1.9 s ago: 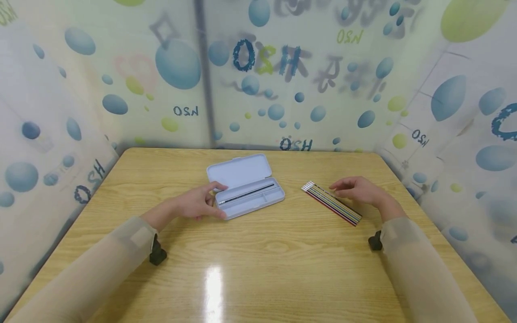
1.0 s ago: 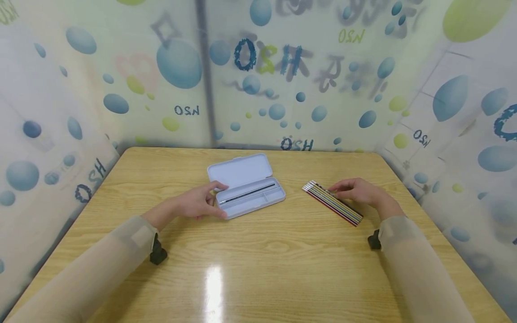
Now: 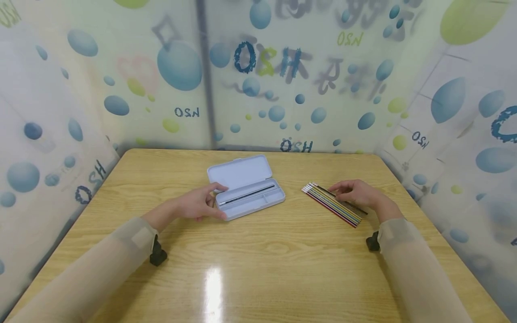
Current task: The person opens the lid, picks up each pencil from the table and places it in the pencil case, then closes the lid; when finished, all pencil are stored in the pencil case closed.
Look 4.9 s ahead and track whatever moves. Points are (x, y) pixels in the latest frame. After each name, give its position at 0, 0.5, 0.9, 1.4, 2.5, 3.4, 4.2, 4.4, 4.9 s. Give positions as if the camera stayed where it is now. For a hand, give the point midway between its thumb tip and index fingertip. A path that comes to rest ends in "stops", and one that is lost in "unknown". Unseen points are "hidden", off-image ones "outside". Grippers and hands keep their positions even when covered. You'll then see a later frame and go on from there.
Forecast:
black pencil: (340, 198) (341, 197) (343, 189) (336, 182) (290, 181) (257, 189) (247, 195) (247, 195) (246, 190)
right hand: (328, 195) (329, 193) (332, 185) (325, 180) (276, 181) (248, 191) (239, 195) (240, 194) (254, 189)

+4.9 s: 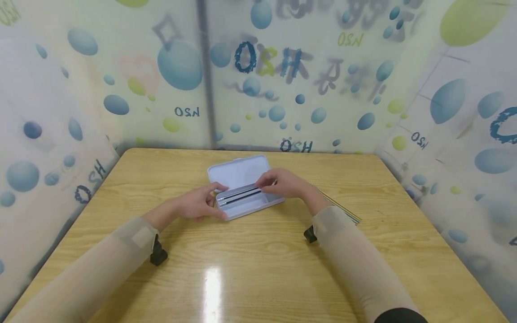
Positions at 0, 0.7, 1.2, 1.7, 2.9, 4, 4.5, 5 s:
yellow striped pencil: (336, 202) (336, 202) (336, 202) (336, 202) (338, 199) (343, 192) (342, 185) (321, 182)
right hand: (255, 188) (298, 188) (322, 190) (328, 194) (328, 195) (332, 190) (333, 182) (312, 181)

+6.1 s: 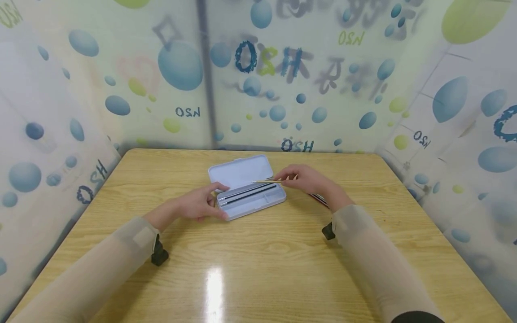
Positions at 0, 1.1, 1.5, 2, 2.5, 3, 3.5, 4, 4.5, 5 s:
yellow striped pencil: (281, 181) (249, 192) stops
right hand: (273, 181) (244, 191) (242, 193) (249, 186) (282, 184) (312, 188) (326, 193) stops

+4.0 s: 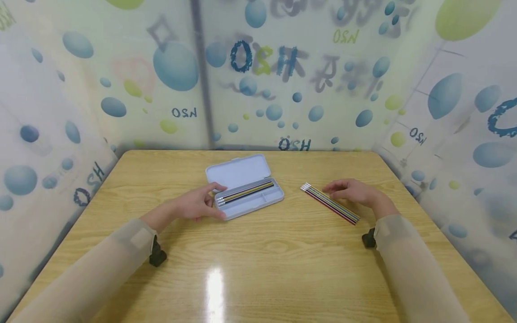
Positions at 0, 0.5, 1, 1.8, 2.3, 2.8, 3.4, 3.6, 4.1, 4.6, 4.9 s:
yellow striped pencil: (334, 201) (335, 198) (335, 197) (335, 196) (338, 186) (331, 179) (304, 177) (295, 176) (279, 178) (263, 184) (254, 188)
right hand: (322, 194) (323, 193) (323, 193) (324, 191) (328, 184) (319, 177) (295, 177) (288, 176) (270, 179) (258, 184) (250, 187)

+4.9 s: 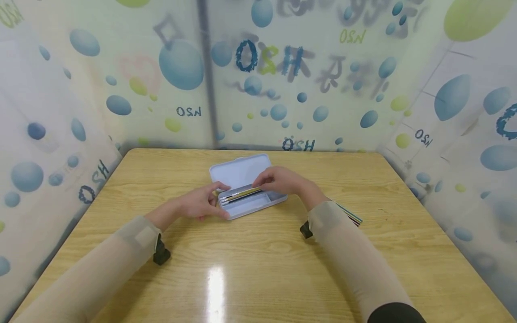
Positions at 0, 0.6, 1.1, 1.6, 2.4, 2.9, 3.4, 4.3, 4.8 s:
right hand: (254, 187) (244, 193) (245, 192) (266, 187) (309, 188) (324, 194) (325, 196) (326, 194) (328, 193)

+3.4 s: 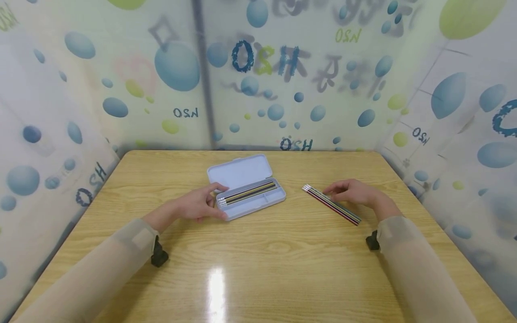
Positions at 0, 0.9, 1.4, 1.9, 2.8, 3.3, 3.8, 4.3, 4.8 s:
green striped pencil: (334, 202) (334, 197) (336, 196) (341, 186) (311, 180) (291, 183) (275, 184) (262, 187) (252, 190)
right hand: (322, 196) (324, 194) (326, 193) (332, 184) (303, 180) (284, 183) (270, 184) (259, 188) (248, 190)

